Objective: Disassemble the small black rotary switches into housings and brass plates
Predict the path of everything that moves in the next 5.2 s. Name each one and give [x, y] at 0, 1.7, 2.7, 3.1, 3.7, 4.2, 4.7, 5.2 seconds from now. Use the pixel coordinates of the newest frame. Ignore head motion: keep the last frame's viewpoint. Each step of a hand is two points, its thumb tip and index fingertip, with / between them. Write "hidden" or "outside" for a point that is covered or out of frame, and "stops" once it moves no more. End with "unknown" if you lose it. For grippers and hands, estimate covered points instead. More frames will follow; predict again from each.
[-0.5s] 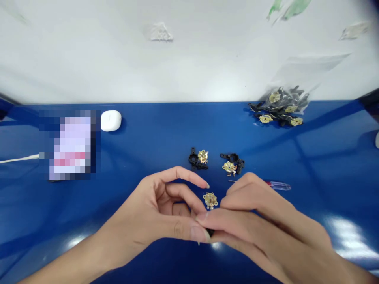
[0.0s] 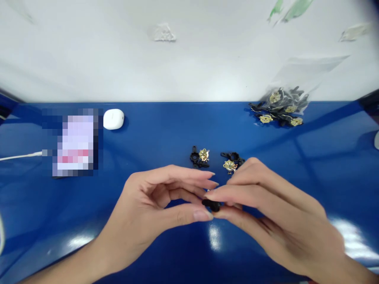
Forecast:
small black rotary switch housing: [211, 205] [211, 222] [196, 186] [194, 185] [197, 186] [206, 198] [206, 193] [205, 191]
left hand: [215, 215]/[215, 179] [217, 229]/[218, 217] [200, 186]/[207, 177] [197, 182]/[205, 173] [199, 183]/[207, 176] [205, 201]/[213, 191] [205, 198]/[211, 188] [205, 192]/[209, 185]
right hand: [223, 203]/[211, 199] [209, 220]/[213, 220] [223, 187]/[219, 192] [217, 202]/[213, 209] [221, 196]/[218, 204] [207, 186]/[212, 197] [212, 178]/[211, 191] [207, 181]/[209, 191]

